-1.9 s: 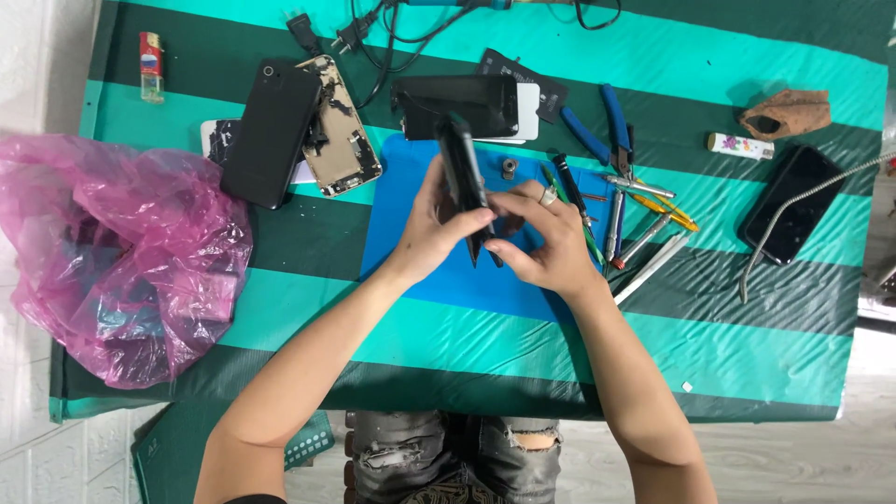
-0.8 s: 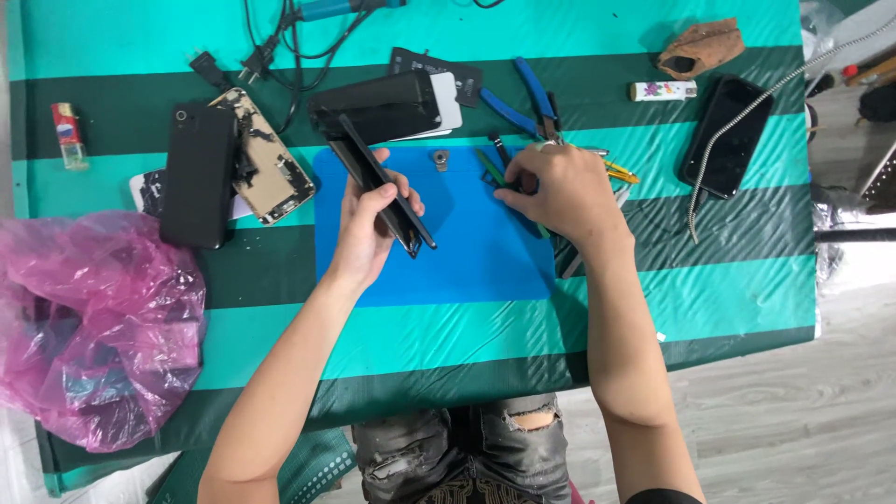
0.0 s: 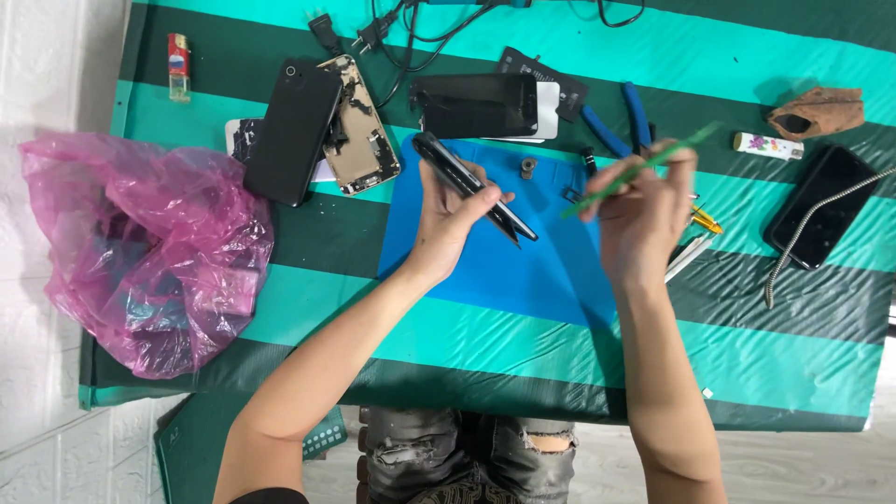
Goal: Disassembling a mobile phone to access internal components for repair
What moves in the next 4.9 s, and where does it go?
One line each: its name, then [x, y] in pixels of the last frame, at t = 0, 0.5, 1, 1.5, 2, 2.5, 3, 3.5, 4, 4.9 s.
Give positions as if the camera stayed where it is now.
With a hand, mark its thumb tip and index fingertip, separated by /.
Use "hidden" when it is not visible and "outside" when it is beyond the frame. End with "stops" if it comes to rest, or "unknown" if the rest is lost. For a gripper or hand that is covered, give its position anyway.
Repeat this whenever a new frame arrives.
black phone with loose screen: [473, 188] [473, 186] [463, 181] [465, 183] [453, 179] stops
green plastic pry tool: [640, 169] [597, 197] [572, 251] [565, 253] [543, 273] [546, 274] [540, 285] [540, 286] [544, 283] [567, 252]
left hand: [494, 193]/[462, 161] [489, 187]/[452, 165] [481, 182]/[449, 167] [492, 192]/[458, 174] [493, 194]/[458, 178] [495, 205]/[452, 180] [495, 204]/[451, 179] [499, 208]/[452, 181] [507, 214]/[456, 187] [465, 190]/[427, 186]
right hand: [647, 170]/[659, 153] [558, 196]/[590, 187] [509, 213]/[513, 226] [515, 220]/[518, 220] [502, 226]/[490, 235] [504, 221]/[499, 222] [508, 216]/[500, 220] [513, 219]/[503, 219] [518, 218]/[509, 217] [536, 204]/[535, 209]

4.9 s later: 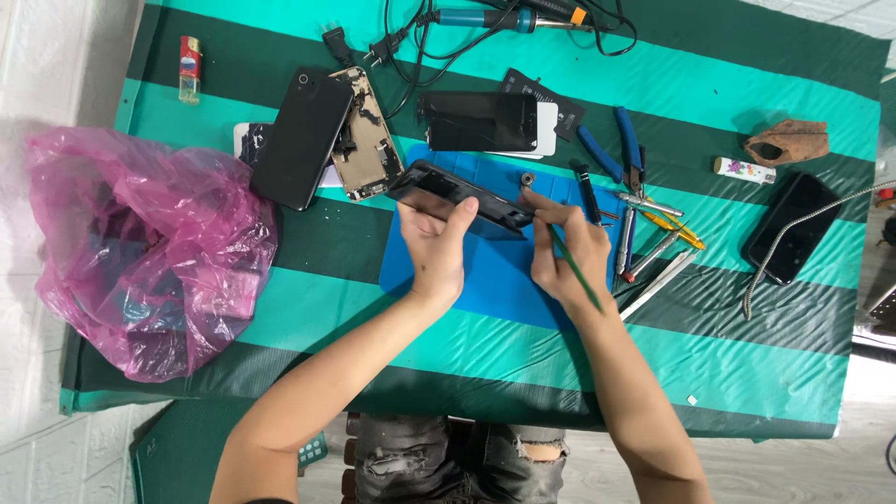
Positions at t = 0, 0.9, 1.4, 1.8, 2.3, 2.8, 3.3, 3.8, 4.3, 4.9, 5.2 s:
black phone with loose screen: [459, 197] [486, 223] [514, 231] [505, 216] stops
green plastic pry tool: [571, 263] [611, 211] [636, 195] [611, 199] [563, 205] [583, 243] [558, 242] [545, 263] [528, 274] [502, 306] [498, 306]
left hand: [470, 203]/[433, 198] [511, 206]/[489, 149] [491, 270]/[551, 198] [467, 245]/[498, 184] [487, 242]/[484, 210] [483, 237]/[484, 212] [481, 242]/[480, 211] [485, 243]/[494, 199] stops
right hand: [541, 217]/[540, 222] [548, 195]/[564, 196] [583, 183]/[594, 190] [563, 196]/[566, 206] [517, 221]/[518, 217] [532, 233]/[535, 233] [506, 240]/[523, 236] [500, 251]/[517, 251] [500, 256]/[506, 260] [501, 273]/[496, 270] [498, 271]/[495, 271]

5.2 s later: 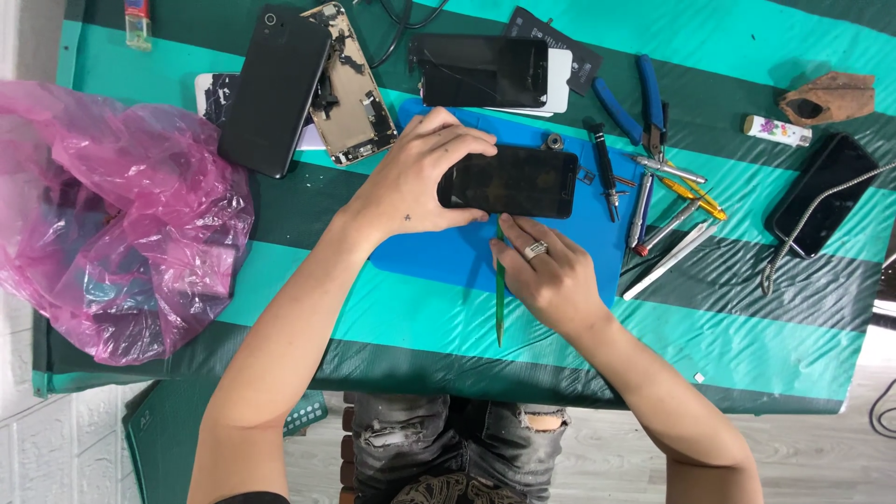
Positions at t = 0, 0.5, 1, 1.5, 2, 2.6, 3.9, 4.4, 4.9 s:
black phone with loose screen: [507, 181] [507, 182] [508, 183] [506, 183] [507, 182] [507, 183] [468, 73] stops
green plastic pry tool: [500, 284] [529, 257] [517, 249] [473, 280] [488, 282] [508, 301] [488, 238] [523, 181] [525, 187]
gold phone rear housing: [349, 88] [349, 88] [349, 88] [349, 88] [349, 88] [349, 88] [340, 71] [347, 67] [495, 142]
left hand: [485, 214]/[494, 158] [485, 215]/[494, 156] [472, 216]/[498, 160] [475, 211]/[495, 159] [477, 210]/[483, 171] [483, 219]/[500, 160] [393, 127]/[380, 116] [391, 118]/[403, 130] [495, 254]/[489, 249]
right hand: [500, 245]/[497, 246] [510, 240]/[502, 233] [500, 227]/[495, 233] [479, 253]/[477, 268] [489, 260]/[486, 267] [515, 292]/[506, 286] [507, 243]/[494, 233] [542, 209]/[533, 188] [553, 224]/[539, 183]

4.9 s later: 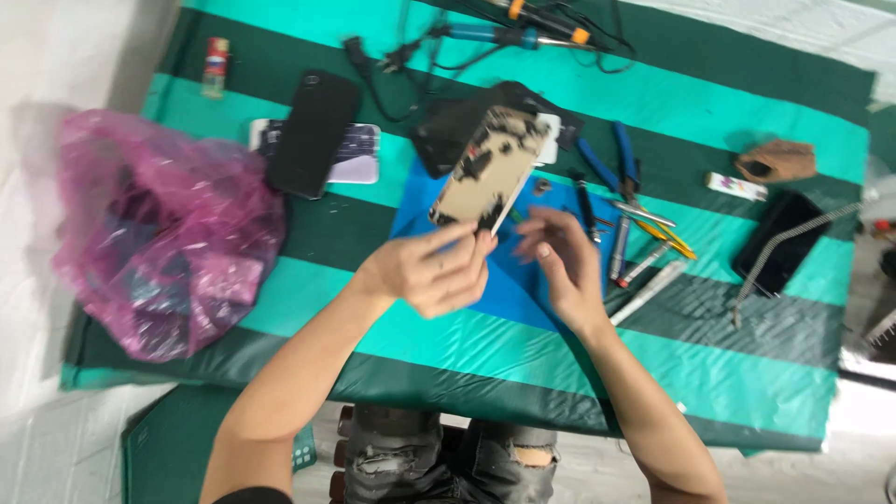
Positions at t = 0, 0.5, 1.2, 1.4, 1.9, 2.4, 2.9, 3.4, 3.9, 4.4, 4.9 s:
gold phone rear housing: [490, 172] [558, 198] [526, 218] [526, 219] [524, 221] [526, 221] [530, 222] [537, 220] [536, 222] [532, 225] [543, 215]
small black phone component: [476, 162] [476, 162] [507, 212] [506, 211] [504, 209] [485, 208] [463, 198] [442, 188] stops
left hand: [488, 263]/[484, 261] [529, 280]/[527, 275] [505, 222]/[505, 218] [507, 224]/[512, 214] [497, 219]/[502, 204] [490, 212]/[490, 196] [452, 192]/[466, 191] [492, 219]/[493, 214] [506, 229]/[502, 229] [492, 215]/[495, 223] [491, 222]/[492, 221]
right hand: [540, 248]/[529, 215] [574, 223]/[572, 195] [549, 232]/[536, 215] [550, 231]/[535, 215] [550, 229]/[536, 213] [551, 229]/[538, 213] [555, 230]/[543, 215] [564, 228]/[548, 215] [560, 226]/[543, 210] [563, 226]/[544, 213] [571, 223]/[556, 212]

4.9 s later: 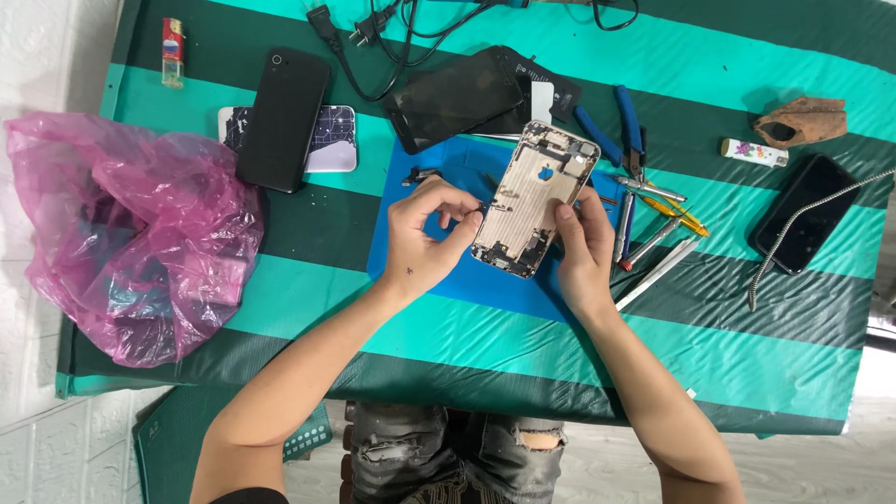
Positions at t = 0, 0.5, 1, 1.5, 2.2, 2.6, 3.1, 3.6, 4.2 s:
gold phone rear housing: [535, 199] [547, 192] [550, 190] [526, 206] [517, 217] stops
right hand: [567, 204]/[551, 193] [580, 204]/[569, 190] [582, 205]/[573, 189] [556, 217]/[544, 207] [546, 221]/[532, 218] [544, 219]/[527, 215] [545, 220]/[528, 209] [548, 223]/[527, 184] [550, 210]/[515, 185]

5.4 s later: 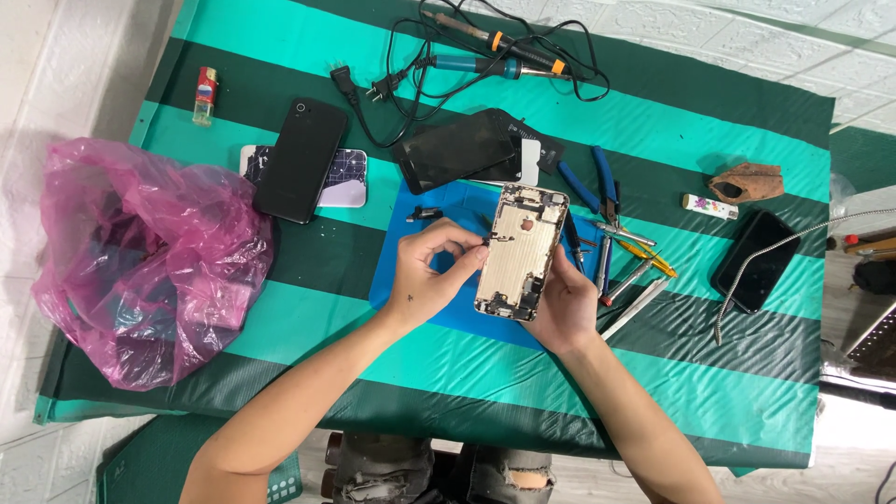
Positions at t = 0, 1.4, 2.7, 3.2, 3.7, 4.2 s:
gold phone rear housing: [521, 252] [523, 254] [528, 241] [542, 233] stops
small black phone component: [424, 214] [424, 214] [424, 214] [423, 214] [425, 204] [400, 202]
left hand: [483, 247]/[483, 245] [479, 241]/[485, 230] [385, 187]/[394, 193] [412, 212]/[418, 196] [429, 210]/[413, 196] [395, 194]/[394, 199]
right hand: [561, 248]/[526, 233] [544, 277]/[554, 213] [568, 248]/[561, 202] [583, 246]/[579, 201] [582, 240]/[577, 197] [579, 238]/[574, 197]

